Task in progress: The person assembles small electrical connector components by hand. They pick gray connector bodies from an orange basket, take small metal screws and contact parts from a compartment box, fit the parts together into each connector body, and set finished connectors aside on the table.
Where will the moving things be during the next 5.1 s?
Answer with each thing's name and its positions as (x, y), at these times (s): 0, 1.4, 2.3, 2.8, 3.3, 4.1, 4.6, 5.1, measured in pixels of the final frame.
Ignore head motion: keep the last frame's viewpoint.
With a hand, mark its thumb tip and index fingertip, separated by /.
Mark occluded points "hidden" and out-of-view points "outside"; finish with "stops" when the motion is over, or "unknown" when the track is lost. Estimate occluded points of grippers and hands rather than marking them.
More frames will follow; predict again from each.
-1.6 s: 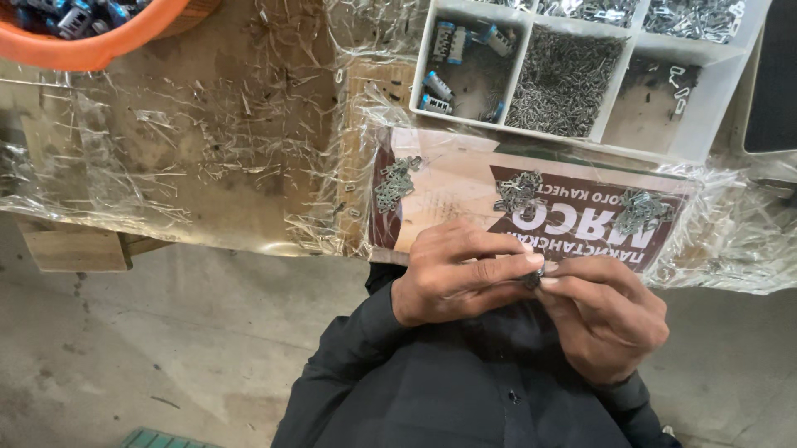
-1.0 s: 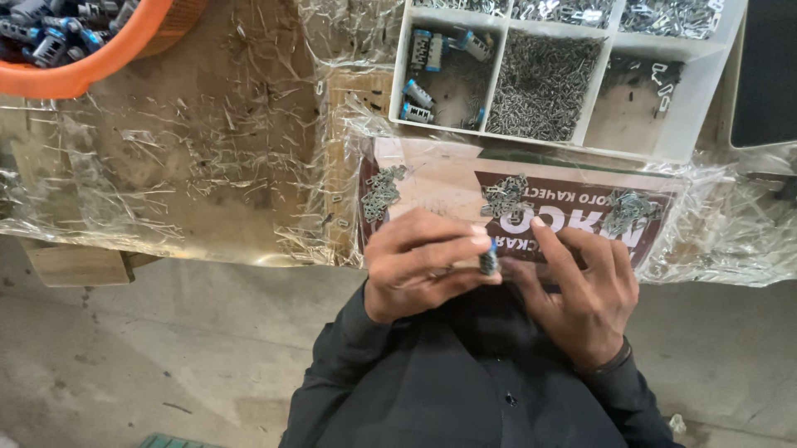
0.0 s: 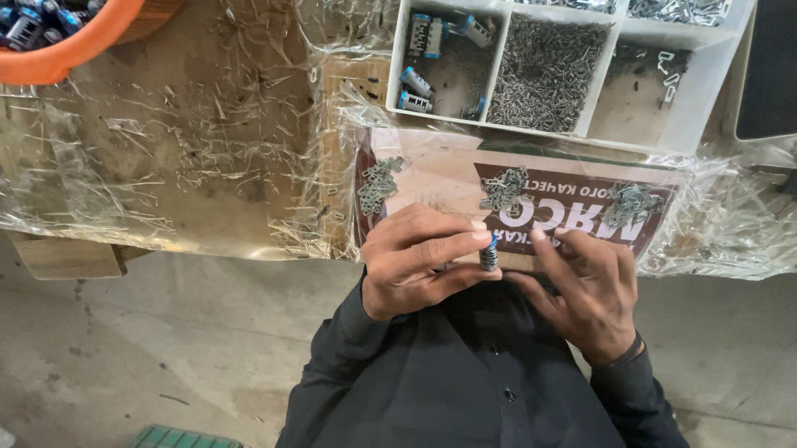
gray connector body with blue cap: (489, 255) (527, 273) (546, 267) (529, 228) (552, 250) (536, 248) (517, 258) hidden
black-headed key: hidden hidden outside (742, 216) (596, 249) (574, 257) (560, 262) hidden
left hand: (496, 276)/(485, 235) (527, 290)/(521, 254) (524, 273)/(548, 259) (522, 237)/(537, 216) (538, 252)/(552, 237) (520, 253)/(524, 243) (508, 264)/(510, 246) (435, 233)/(407, 205)
right hand: (519, 277)/(539, 237) (540, 289)/(561, 284) (577, 309)/(572, 275) (733, 221)/(768, 207) (589, 246)/(614, 235) (546, 244)/(564, 235) (548, 271)/(546, 245) (720, 189)/(779, 92)

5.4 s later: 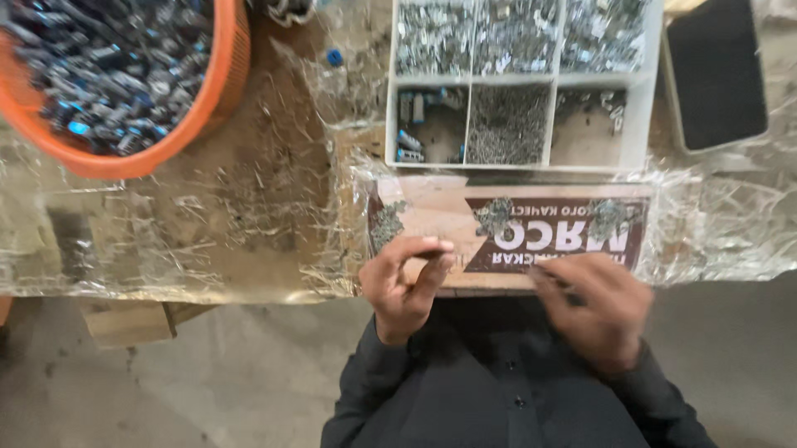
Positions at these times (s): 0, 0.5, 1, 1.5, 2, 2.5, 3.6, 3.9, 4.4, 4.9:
left hand: (447, 256)/(430, 241) (468, 261)/(455, 246) (497, 274)/(495, 251) (521, 289)/(512, 247) (525, 296)/(507, 252) (527, 300)/(511, 248) (438, 94)/(441, 92) (438, 102)/(443, 87) (443, 117)/(445, 93) (522, 168)/(526, 115)
right hand: (540, 266)/(547, 258) (509, 282)/(521, 248) outside (584, 316)/(596, 300) (585, 297)/(594, 288) (662, 324)/(675, 311) outside outside (527, 131)/(542, 106) (534, 147)/(535, 138)

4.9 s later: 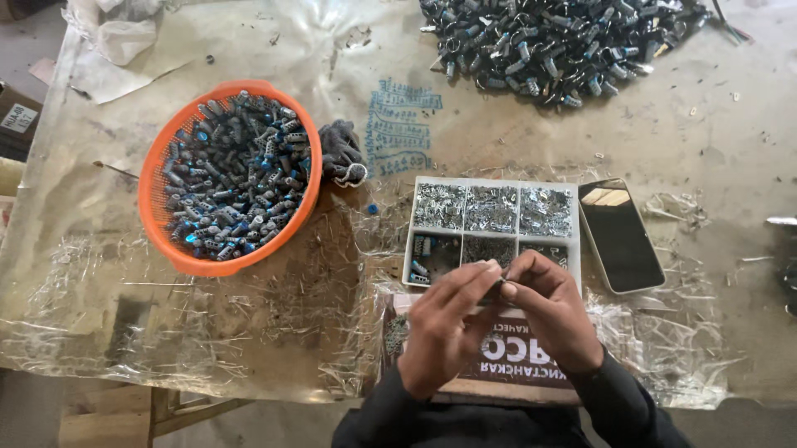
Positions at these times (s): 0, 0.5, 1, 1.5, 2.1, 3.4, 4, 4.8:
gray connector body with blue cap: hidden (474, 243) (481, 250) (481, 254) stops
left hand: (494, 300)/(493, 269) (480, 252)/(467, 217) (485, 265)/(473, 235) (486, 271)/(469, 239) (489, 275)/(474, 247) (483, 271)/(470, 247) stops
right hand: (505, 288)/(506, 282) (487, 251)/(490, 239) (492, 244)/(497, 239) (497, 248)/(501, 241) (497, 262)/(498, 258) (492, 246)/(492, 240) (497, 260)/(496, 255) (500, 258)/(499, 255)

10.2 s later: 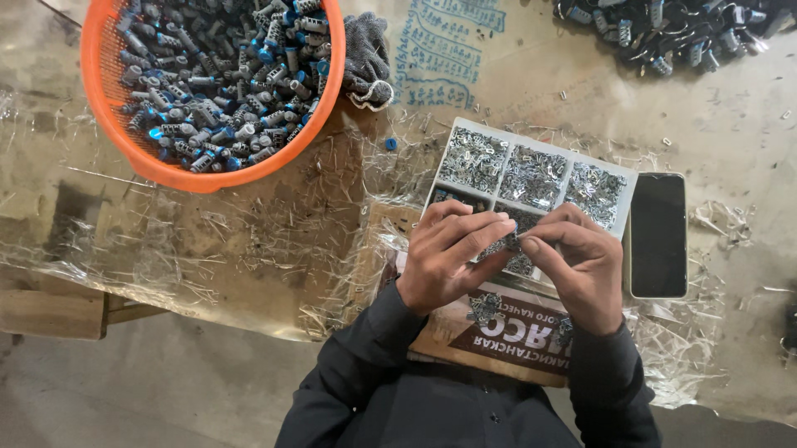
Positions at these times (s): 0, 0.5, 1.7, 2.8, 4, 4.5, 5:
gray connector body with blue cap: (512, 239) (493, 247) (503, 245) (511, 250) (508, 233) (503, 237) (498, 299)
black keys on a ring: hidden hidden (715, 370) (683, 344) stops
left hand: (508, 248)/(508, 223) (496, 255)/(498, 237) (501, 258)/(497, 230) (506, 258)/(508, 238) (503, 244)/(503, 219) (506, 248)/(501, 222) (504, 310)/(499, 284)
right hand: (527, 245)/(524, 240) (500, 259)/(501, 249) (704, 337)/(711, 328) (544, 271)/(554, 257) (522, 231)/(515, 231) (556, 231)/(556, 224) (525, 382)/(535, 355)

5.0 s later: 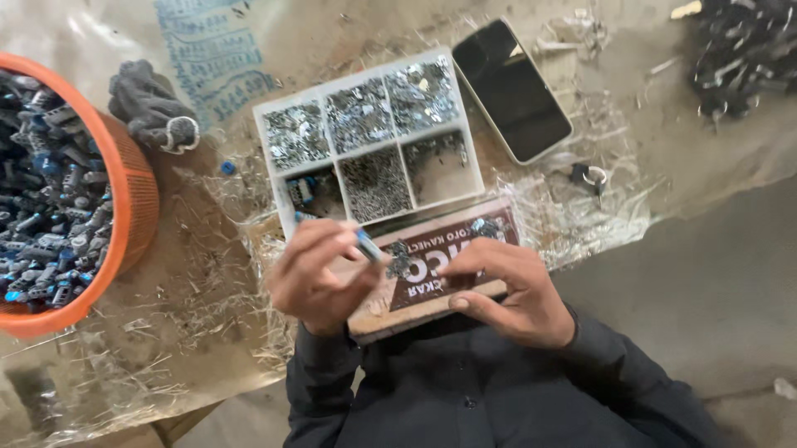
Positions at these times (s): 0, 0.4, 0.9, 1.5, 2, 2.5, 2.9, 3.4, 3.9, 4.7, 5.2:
gray connector body with blue cap: (367, 246) (417, 326) (444, 317) (310, 358) (308, 361) (352, 345) (416, 322) (427, 316) (425, 305) (449, 314) (400, 314)
left hand: (386, 250)/(353, 234) (434, 329)/(405, 314) (458, 325)/(432, 304) (337, 354)/(286, 363) (332, 361)/(284, 364) (369, 347)/(330, 341) (428, 332)/(401, 315) (437, 329)/(415, 302) (428, 320)/(416, 296) (448, 326)/(428, 307) (410, 325)/(383, 303)
right hand: (452, 301)/(446, 272) (545, 231)/(558, 215) (614, 184)/(631, 166) (404, 332)/(386, 303) (377, 334)/(355, 278) (435, 331)/(404, 328) (492, 303)/(486, 288) (446, 303)/(447, 299) (444, 297)/(434, 293) (465, 313)/(460, 292) (445, 319)/(438, 272)

